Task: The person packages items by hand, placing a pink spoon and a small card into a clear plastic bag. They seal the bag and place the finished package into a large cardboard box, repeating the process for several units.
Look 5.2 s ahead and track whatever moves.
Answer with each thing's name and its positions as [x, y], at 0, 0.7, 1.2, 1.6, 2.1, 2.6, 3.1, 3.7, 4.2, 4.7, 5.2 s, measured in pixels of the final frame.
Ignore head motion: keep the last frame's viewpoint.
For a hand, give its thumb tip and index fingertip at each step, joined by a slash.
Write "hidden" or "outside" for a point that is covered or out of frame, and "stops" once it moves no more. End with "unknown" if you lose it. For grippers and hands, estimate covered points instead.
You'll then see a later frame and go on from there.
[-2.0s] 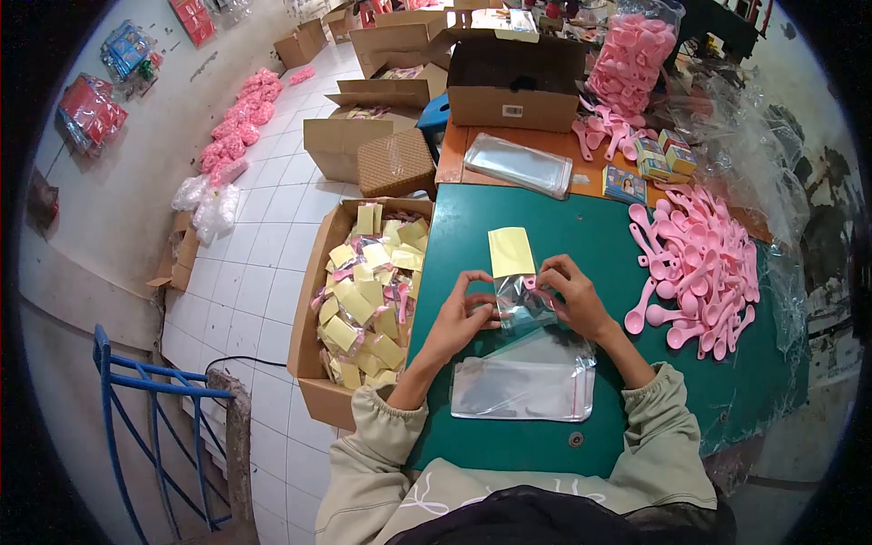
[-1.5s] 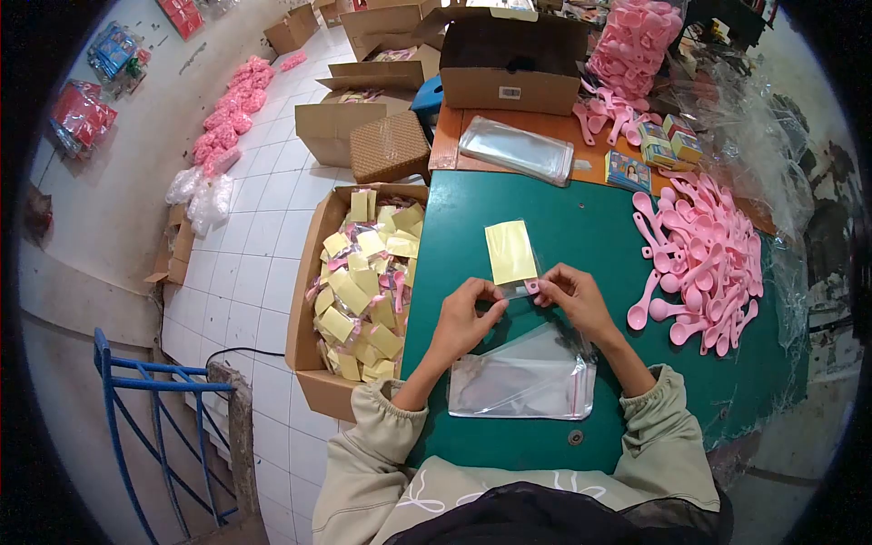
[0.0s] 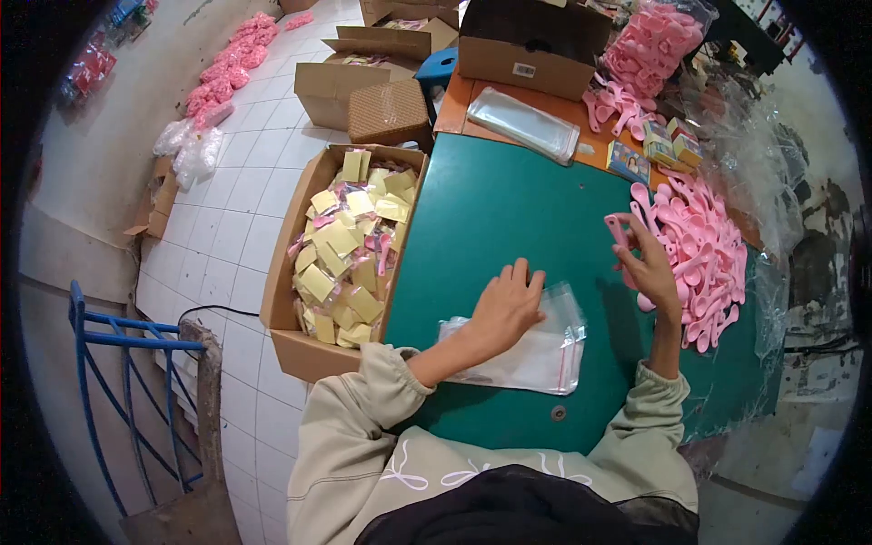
pink plastic spoon: [621, 245] [578, 279] [587, 259] [569, 273] [517, 273] [514, 277] [521, 286] [518, 281] [541, 298] [546, 257] [552, 213]
clear plastic bag: [534, 308] [537, 276] [544, 284] [544, 286] [539, 243] [540, 241] [537, 269] [540, 264] [553, 286] [555, 246] [553, 205]
picture card with yellow back: [629, 159] [629, 159] [629, 159] [629, 159] [629, 159] [637, 158] [599, 245] [594, 252] [561, 281] [557, 236] [546, 196]
left hand: [540, 301]/[540, 279] [525, 275]/[518, 271] [536, 283]/[533, 262] [535, 275]/[542, 277] [504, 230]/[522, 234] [506, 233]/[519, 221] [524, 251]/[533, 252] [522, 248]/[529, 244] [544, 278]/[545, 246] [507, 253]/[502, 220] [501, 247]/[490, 218]
right hand: [613, 248]/[613, 220] [588, 251]/[596, 244] [616, 232]/[629, 229] [590, 247]/[609, 241] [638, 146]/[645, 158] [658, 154]/[664, 152] [634, 237]/[633, 223] [628, 243]/[629, 231] [570, 282]/[571, 268] [587, 248]/[591, 242] [574, 234]/[577, 214]

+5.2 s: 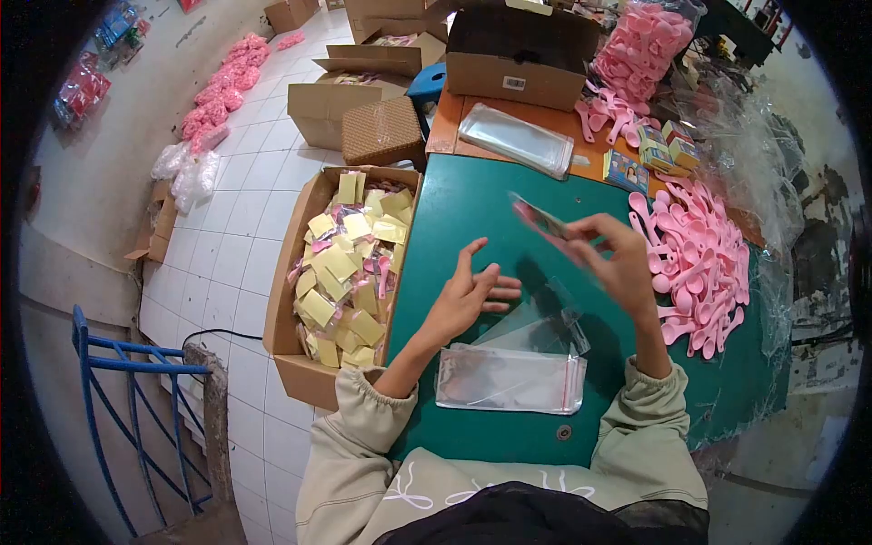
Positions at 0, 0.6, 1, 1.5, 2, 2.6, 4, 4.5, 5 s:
pink plastic spoon: [548, 234] [525, 256] [521, 271] [527, 277] [532, 275] [532, 271] [530, 280] [528, 284] [383, 273]
clear plastic bag: [548, 228] [516, 241] [512, 251] [515, 255] [516, 256] [518, 254] [515, 254] [514, 257] [364, 245]
picture card with yellow back: [541, 218] [516, 228] [512, 238] [512, 243] [516, 241] [521, 238] [516, 244] [516, 250] [361, 239]
left hand: [497, 271]/[485, 241] [499, 284]/[495, 256] [495, 284]/[487, 241] [506, 293]/[519, 289] [511, 301]/[521, 292] [506, 299]/[516, 285] [506, 289]/[499, 275] [501, 286]/[496, 260] [354, 277]/[341, 247]
right hand: [571, 255]/[574, 234] [516, 308]/[518, 293] [524, 332]/[528, 320] [687, 259]/[699, 219] [543, 292]/[543, 278] [544, 286]/[545, 275] [542, 273]/[546, 268] [547, 274]/[546, 254] [646, 245]/[654, 231]

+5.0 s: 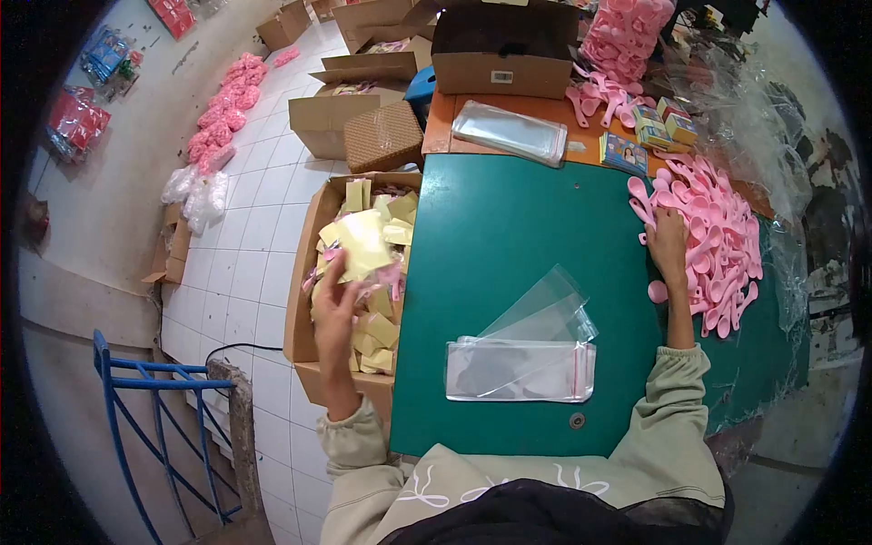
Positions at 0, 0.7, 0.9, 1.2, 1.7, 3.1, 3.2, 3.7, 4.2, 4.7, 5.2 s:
pink plastic spoon: hidden [626, 222] [602, 239] [589, 243] [555, 277] [507, 312] [507, 321] [515, 372] [513, 381] [512, 353] [521, 358]
clear plastic bag: [531, 307] [544, 305] [543, 294] [538, 301] [542, 285] [522, 291] [522, 300] [536, 352] [522, 368] [506, 326] [510, 330]
picture card with yellow back: [624, 153] [624, 153] [624, 153] [624, 153] [624, 153] [579, 256] [577, 276] [541, 360] [520, 366] [501, 312] [507, 317]
left hand: [358, 279]/[345, 252] [543, 303]/[544, 278] [542, 289]/[537, 268] [547, 287]/[541, 264] [537, 267]/[545, 258] [525, 269]/[540, 275] [529, 283]/[541, 291] [530, 351]/[530, 313] [472, 381]/[476, 326] [479, 376]/[473, 336] [483, 395]/[481, 349]
right hand: [650, 225]/[657, 210] [628, 212]/[626, 199] [615, 216]/[610, 199] [616, 216]/[605, 199] [579, 246]/[587, 231] [612, 242]/[612, 229] [609, 262]/[608, 249] [552, 364]/[562, 340] [553, 368]/[565, 368] [521, 394]/[520, 361] [495, 403]/[499, 386]

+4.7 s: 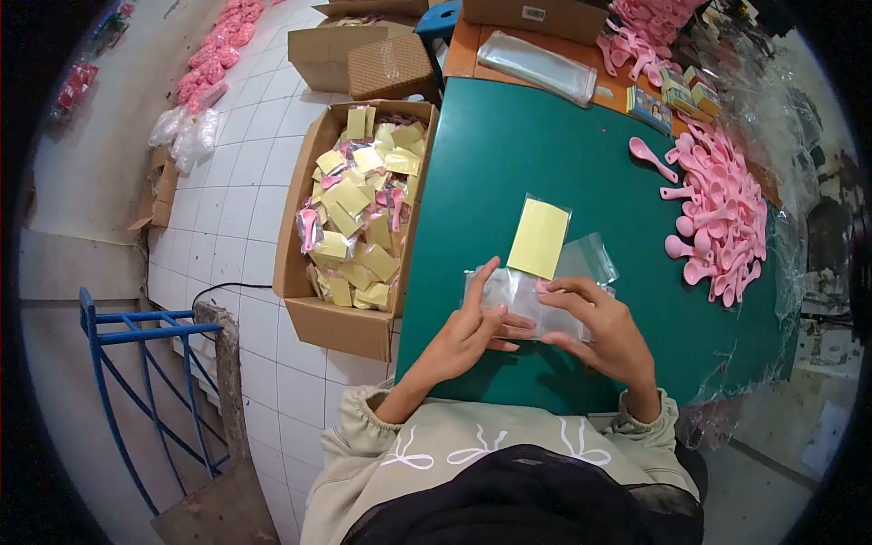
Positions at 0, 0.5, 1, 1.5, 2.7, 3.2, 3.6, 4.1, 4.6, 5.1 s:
pink plastic spoon: [542, 286] [550, 292] [556, 298] [547, 304] [551, 339] [551, 340] [450, 271] hidden hidden hidden
clear plastic bag: [535, 256] [538, 261] [541, 270] [533, 280] [532, 298] [531, 300] [420, 233] hidden hidden hidden
picture card with yellow back: [538, 238] [540, 246] [542, 254] [536, 258] [532, 291] [530, 293] [419, 224] hidden hidden hidden
pink plastic spoon: [679, 193] [679, 193] [679, 193] [679, 193] [679, 193] [679, 193] [679, 193] [674, 195] [667, 198] [622, 241]
left hand: [504, 309]/[497, 266] [508, 331]/[508, 279] [519, 312]/[512, 264] [512, 323]/[525, 320] [510, 348]/[506, 341] [513, 344]/[505, 318] [405, 280]/[379, 231] [570, 266]/[557, 239] [570, 261]/[574, 235] [576, 251]/[568, 239]
right hand: [551, 331]/[553, 294] [519, 340]/[525, 322] [538, 364]/[542, 348] [751, 258]/[757, 244] [560, 332]/[559, 331] [560, 332]/[558, 306] [674, 222]/[664, 200] [671, 194]/[667, 184] [695, 181]/[685, 171] [645, 218]/[646, 210]

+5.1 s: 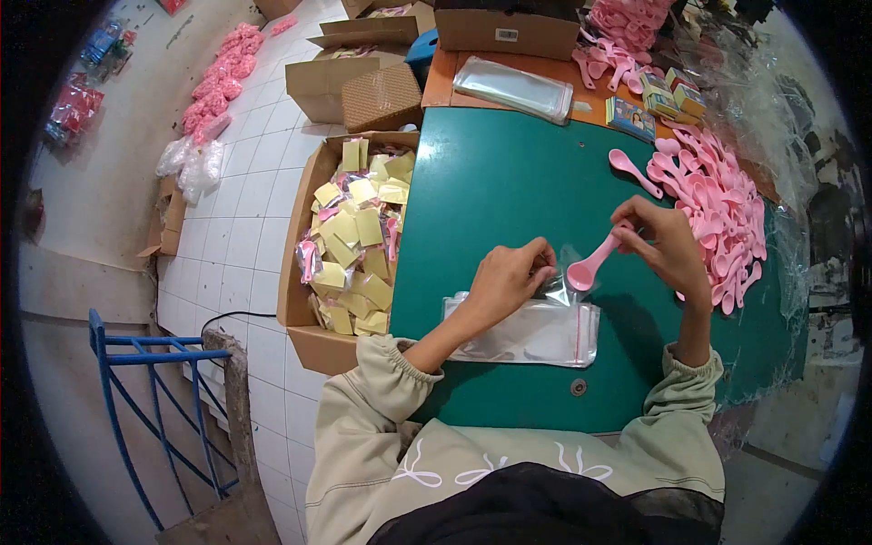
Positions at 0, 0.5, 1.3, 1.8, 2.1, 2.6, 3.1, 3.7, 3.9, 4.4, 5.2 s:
pink plastic spoon: [598, 258] [619, 237] [604, 228] [587, 247] [575, 255] [524, 271] [497, 271] [491, 284] [514, 312] [518, 329] [528, 319]
clear plastic bag: [556, 282] [545, 263] [554, 265] [565, 258] [556, 260] [512, 232] [485, 222] [485, 282] [513, 322] [516, 333] [503, 302]
picture card with yellow back: [631, 117] [631, 117] [631, 117] [631, 117] [631, 117] [631, 117] [634, 116] [552, 258] [547, 294] [525, 315] [512, 276]
left hand: [553, 271]/[544, 260] [530, 251]/[523, 242] [540, 258]/[532, 250] [548, 255]/[552, 241] [546, 251]/[554, 263] [510, 233]/[532, 248] [488, 213]/[517, 219] [504, 247]/[515, 248] [531, 275]/[537, 247] [491, 334]/[485, 286] [485, 353]/[474, 312]
right hand: [619, 231]/[620, 223] [640, 216]/[645, 211] [635, 205]/[642, 196] [616, 222]/[625, 209] [615, 225]/[621, 213] [640, 108]/[653, 113] [655, 113]/[665, 114] [604, 227]/[605, 208] [569, 285]/[576, 259] [560, 322]/[581, 310] [536, 374]/[533, 331]

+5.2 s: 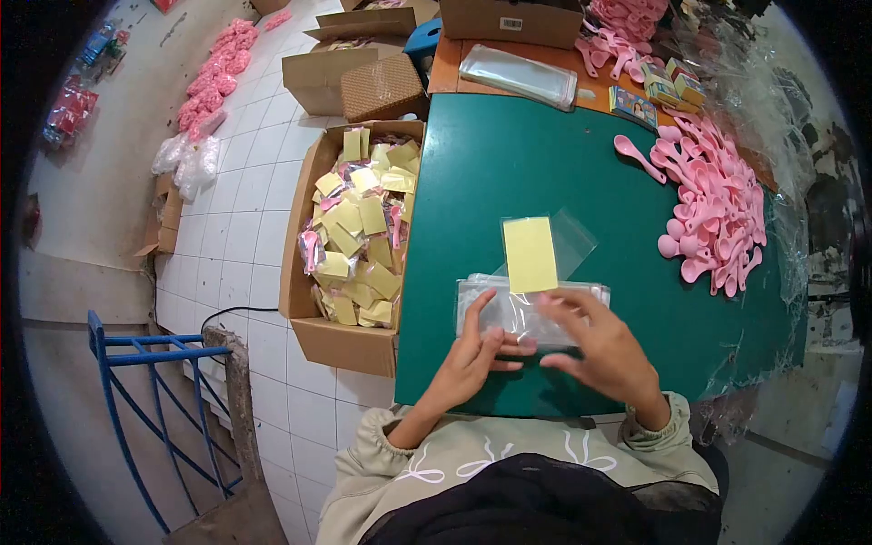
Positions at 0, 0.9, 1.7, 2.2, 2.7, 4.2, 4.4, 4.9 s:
pink plastic spoon: [544, 298] [545, 311] [533, 317] [544, 331] [543, 343] hidden hidden hidden
clear plastic bag: [530, 275] [527, 286] [520, 291] [528, 309] [522, 307] hidden hidden hidden
picture card with yellow back: [530, 255] [528, 267] [521, 269] [524, 287] [522, 297] hidden hidden hidden
pink plastic spoon: [638, 157] [638, 157] [638, 157] [638, 157] [638, 157] [632, 152] [627, 143] [607, 183]
left hand: [502, 333]/[489, 294] [511, 338]/[501, 294] [501, 343]/[513, 334] [509, 363]/[508, 331] [514, 362]/[507, 355] [452, 248]/[433, 225] [550, 251]/[534, 237] [551, 235]/[537, 213]
right hand: [554, 352]/[552, 308] [526, 372]/[528, 358] [721, 243]/[726, 218] [553, 351]/[556, 341] [551, 345]/[552, 339] [645, 163]/[643, 155] [649, 153]/[640, 141] [627, 152]/[630, 139]

